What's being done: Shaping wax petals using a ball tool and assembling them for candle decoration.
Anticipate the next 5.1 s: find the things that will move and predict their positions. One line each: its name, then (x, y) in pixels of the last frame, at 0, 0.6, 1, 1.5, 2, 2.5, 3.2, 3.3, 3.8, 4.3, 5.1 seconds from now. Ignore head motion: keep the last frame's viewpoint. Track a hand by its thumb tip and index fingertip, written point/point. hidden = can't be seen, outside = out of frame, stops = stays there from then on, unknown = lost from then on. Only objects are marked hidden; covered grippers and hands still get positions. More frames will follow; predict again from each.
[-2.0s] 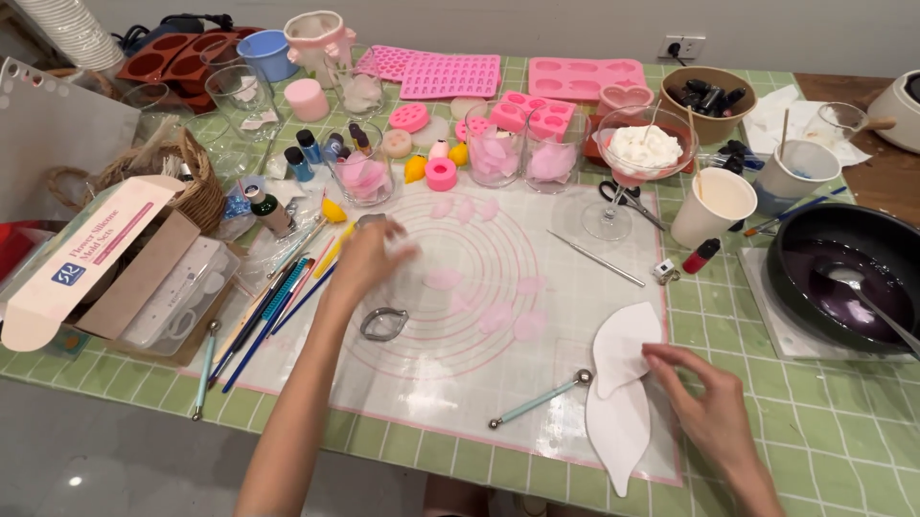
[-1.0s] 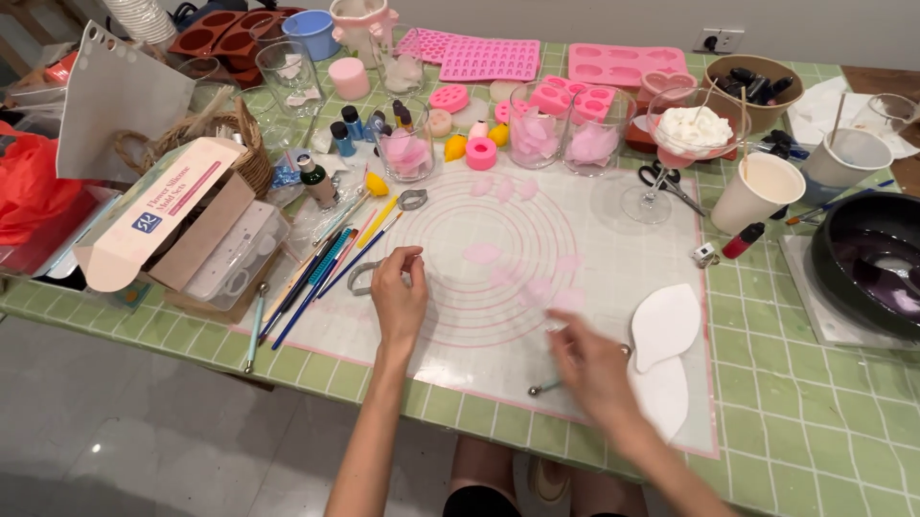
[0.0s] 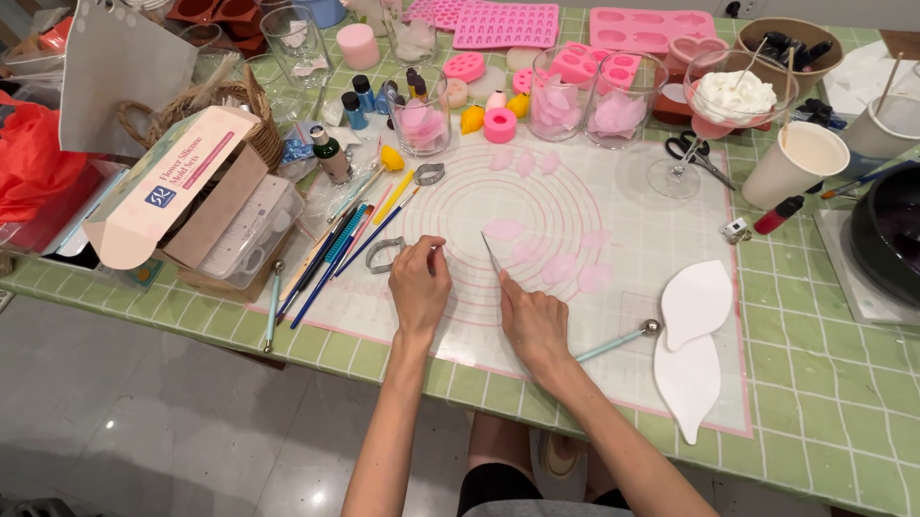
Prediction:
thin metal needle tool: (497, 266) (499, 264) (499, 267) (506, 263) (500, 269) (496, 280) (536, 282) (533, 291) (539, 309) stops
pink wax petal: (502, 230) (502, 230) (502, 230) (502, 230) (502, 230) (506, 231) (474, 322) (475, 337) (485, 354) stops
left hand: (436, 250)/(441, 243) (437, 251)/(442, 244) (436, 253)/(440, 246) (436, 254)/(440, 248) (447, 243)/(446, 235) (494, 226)/(480, 230) (451, 296)/(441, 286) (452, 314)/(445, 298) (458, 309)/(441, 296) (469, 303)/(454, 295) (478, 292)/(470, 287)
right hand: (507, 294)/(504, 275) (510, 294)/(504, 275) (511, 297)/(506, 276) (512, 286)/(516, 272) (510, 294)/(514, 279) (505, 296)/(505, 282) (545, 298)/(543, 286) (542, 312)/(542, 300) (549, 326)/(548, 308) (556, 324)/(553, 307) (559, 329)/(553, 308)

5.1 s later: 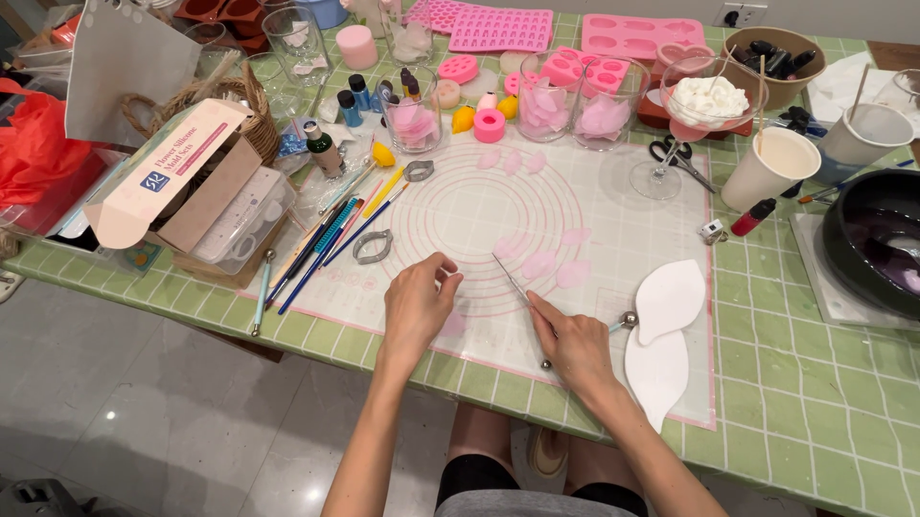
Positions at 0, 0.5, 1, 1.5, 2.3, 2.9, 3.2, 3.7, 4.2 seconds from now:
thin metal needle tool: (522, 292) (525, 294) (526, 295) (536, 306) (554, 311) (556, 303) (559, 316) (562, 308) (565, 301)
pink wax petal: (507, 247) (504, 248) (504, 212) (493, 315) (495, 329) stops
left hand: (458, 276)/(450, 272) (486, 259)/(497, 243) (490, 212)/(492, 209) (484, 332)/(488, 326) (489, 294)/(488, 289) (497, 279)/(497, 273) stops
right hand: (537, 315)/(532, 295) (536, 314)/(532, 298) (536, 313)/(533, 296) (549, 323)/(543, 304) (573, 333)/(568, 311) (576, 330)/(567, 307) (577, 334)/(568, 315) (583, 330)/(571, 312) (590, 328)/(578, 302)

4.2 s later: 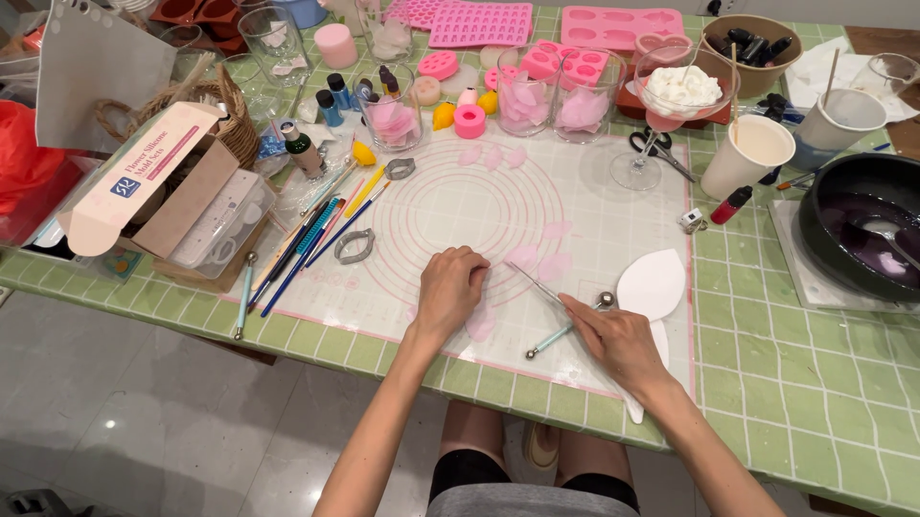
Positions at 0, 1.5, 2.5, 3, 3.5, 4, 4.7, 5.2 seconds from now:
thin metal needle tool: (551, 294) (561, 299) (573, 292) (585, 312) (588, 312) (587, 313) (600, 318) (602, 305)
pink wax petal: (520, 256) (399, 274) (386, 311) stops
pink wax petal: (553, 266) (553, 266) (553, 266) (553, 266) (553, 266) (553, 266) (552, 233) (384, 273)
left hand: (480, 271)/(484, 268) (392, 277)/(392, 270) (470, 267)/(475, 250) (505, 275)/(510, 259) (503, 277)/(508, 264) (518, 276)/(526, 262) (541, 233)/(540, 231) (374, 268)/(377, 261)
right hand: (576, 320)/(564, 294) (581, 319)/(571, 297) (593, 320)/(584, 291) (604, 335)/(603, 315) (608, 336)/(602, 315) (611, 338)/(604, 316) (619, 336)/(611, 318) (621, 326)/(615, 306)

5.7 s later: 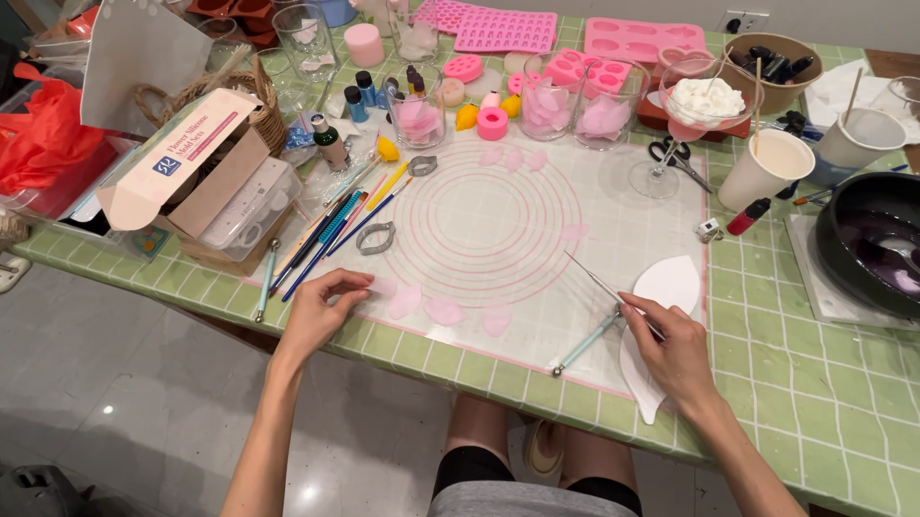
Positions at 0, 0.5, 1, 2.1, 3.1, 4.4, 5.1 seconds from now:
thin metal needle tool: (612, 293) (607, 281) (607, 279) (644, 254) (634, 241) (764, 336) (764, 336)
pink wax petal: (575, 231) (575, 231) (575, 231) (573, 231) hidden hidden (659, 363)
left hand: (364, 291)/(369, 283) (389, 279)/(386, 271) (462, 265)/(459, 259) (552, 223)/(552, 219) (613, 337)/(611, 331) (607, 342)/(604, 337) (654, 381)/(654, 371)
right hand: (627, 314)/(624, 292) (611, 297)/(608, 284) (610, 299)/(606, 284) (644, 278)/(642, 262) (621, 256)/(616, 242) (654, 381)/(652, 370) (752, 369)/(760, 375)

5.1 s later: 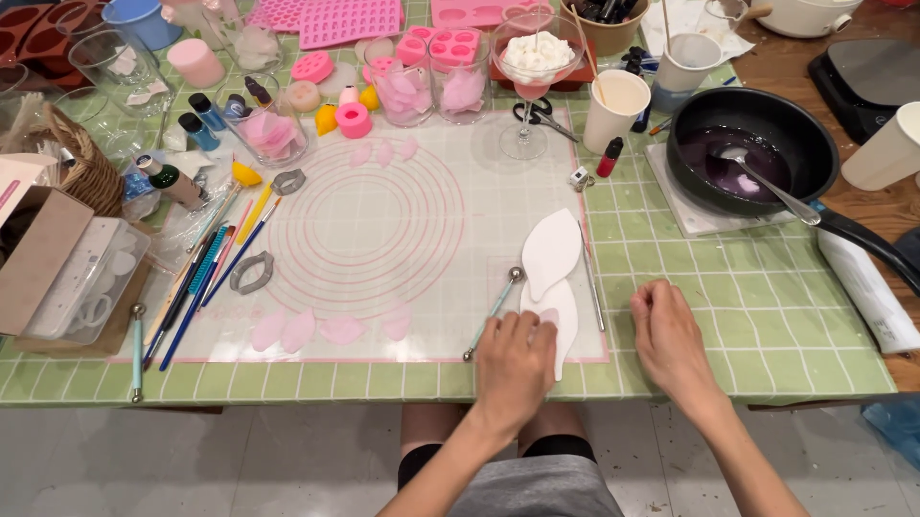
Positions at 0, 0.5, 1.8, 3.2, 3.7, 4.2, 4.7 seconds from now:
black saucepan: (752, 151) (752, 151) (752, 151) (761, 159) (641, 166) (445, 154) (413, 142)
metal spoon: (770, 187) (770, 187) (770, 187) hidden (503, 151) (361, 176) (316, 174)
left hand: (549, 336)/(547, 327) (547, 364)/(549, 347) (653, 281)/(664, 272) (722, 156)/(729, 145) (483, 133)/(475, 131) (317, 156)/(327, 163) (272, 173)/(284, 173)
right hand: (636, 297)/(644, 300) (622, 313)/(623, 297) (819, 240)/(836, 216) (839, 251)/(813, 267) (757, 273)/(729, 290) (522, 242)/(516, 252) (476, 226)/(479, 236)

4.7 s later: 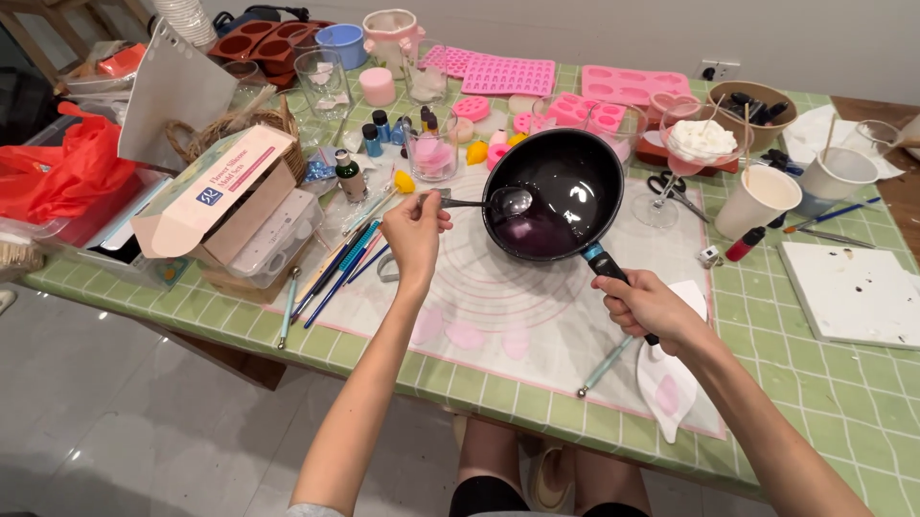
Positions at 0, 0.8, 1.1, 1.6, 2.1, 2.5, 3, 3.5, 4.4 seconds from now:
black saucepan: (553, 195) (554, 202) (552, 202) (553, 202) (564, 202) (582, 205) (577, 198) (555, 189) (574, 196)
metal spoon: (471, 203) (474, 220) (474, 222) (477, 225) (487, 226) (500, 225) (500, 221) (487, 218) (497, 220)
left hand: (436, 193)/(443, 195) (448, 205)/(453, 205) (451, 210)/(457, 209) (455, 211)/(460, 210) (464, 211)/(471, 210) (481, 211)/(486, 212) (481, 209)/(487, 209) (468, 206)/(473, 207) (477, 208)/(484, 209)
right hand: (599, 282)/(599, 293) (605, 288)/(600, 297) (604, 289)/(599, 299) (605, 287)/(608, 302) (619, 290)/(612, 299) (635, 294)/(628, 304) (629, 285)/(622, 293) (605, 274)/(616, 288) (631, 284)/(623, 294)

